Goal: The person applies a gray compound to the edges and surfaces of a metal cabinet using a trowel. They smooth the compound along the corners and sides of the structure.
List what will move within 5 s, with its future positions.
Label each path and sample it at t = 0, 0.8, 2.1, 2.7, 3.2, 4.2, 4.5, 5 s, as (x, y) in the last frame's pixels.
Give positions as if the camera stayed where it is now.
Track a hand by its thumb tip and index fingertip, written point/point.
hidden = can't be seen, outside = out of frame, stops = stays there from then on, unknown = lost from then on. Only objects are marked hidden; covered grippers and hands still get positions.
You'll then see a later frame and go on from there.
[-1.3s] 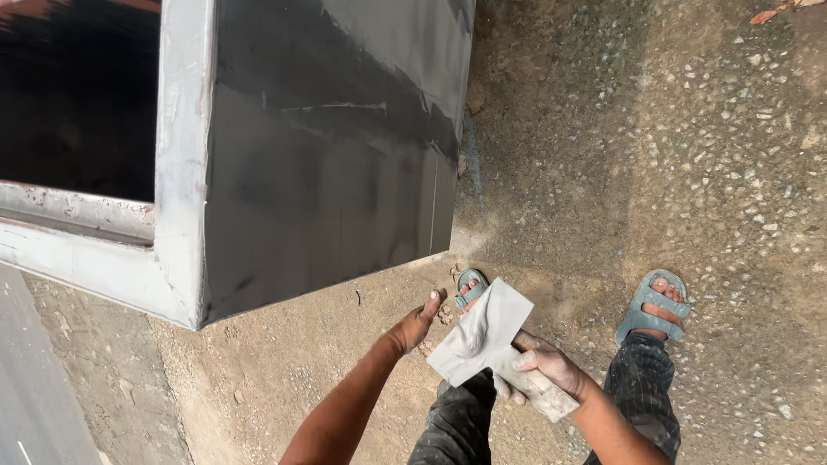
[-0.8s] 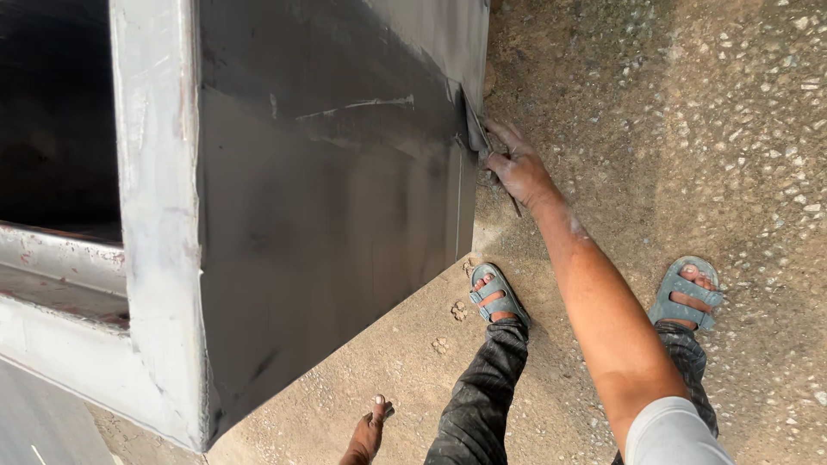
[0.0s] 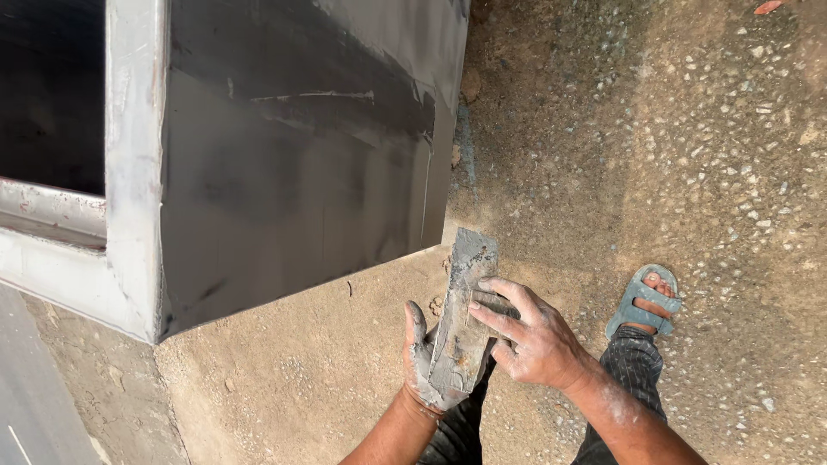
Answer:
T-shaped metal putty trowel: (465, 314) (479, 102) (535, 382) (680, 328) (565, 313) (483, 157) (458, 155) (433, 331)
left hand: (406, 304)/(474, 291) (373, 355)/(413, 336) (478, 315)/(540, 301) (548, 331)/(664, 299) (437, 227)/(514, 163) (474, 330)/(504, 350) (477, 344)/(507, 368) (502, 365)/(528, 385)
right hand: (501, 347)/(476, 314) (482, 150)/(481, 116) (564, 399)/(530, 379) (676, 377)/(659, 364) (569, 348)/(555, 306) (483, 184)/(475, 150) (462, 174)/(458, 142) (460, 335)/(436, 309)

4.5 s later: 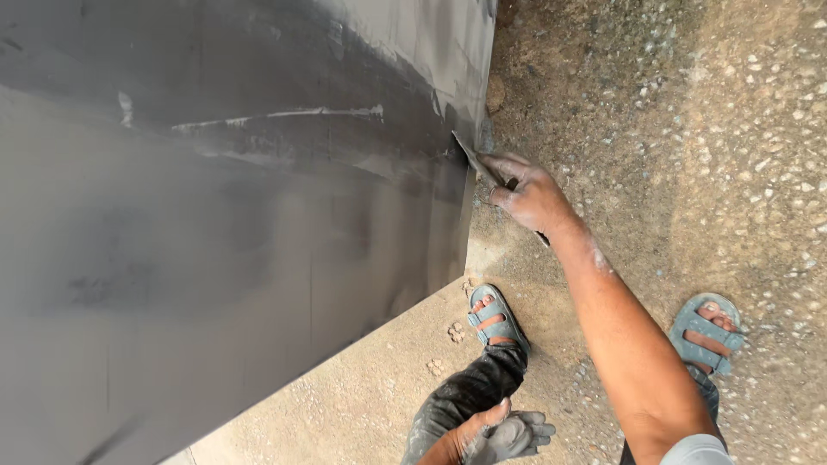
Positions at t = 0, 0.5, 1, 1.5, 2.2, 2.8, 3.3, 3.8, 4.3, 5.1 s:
T-shaped metal putty trowel: (483, 168) (453, 375) (523, 181) (645, 442) hidden hidden hidden hidden hidden hidden
left hand: (505, 391)/(540, 418) (533, 411)/(562, 433) (526, 426)/(556, 443) (502, 446)/(544, 438) unknown
right hand: (488, 190)/(483, 153) (485, 381)/(456, 348) (531, 210)/(517, 181) outside/(628, 436) unknown

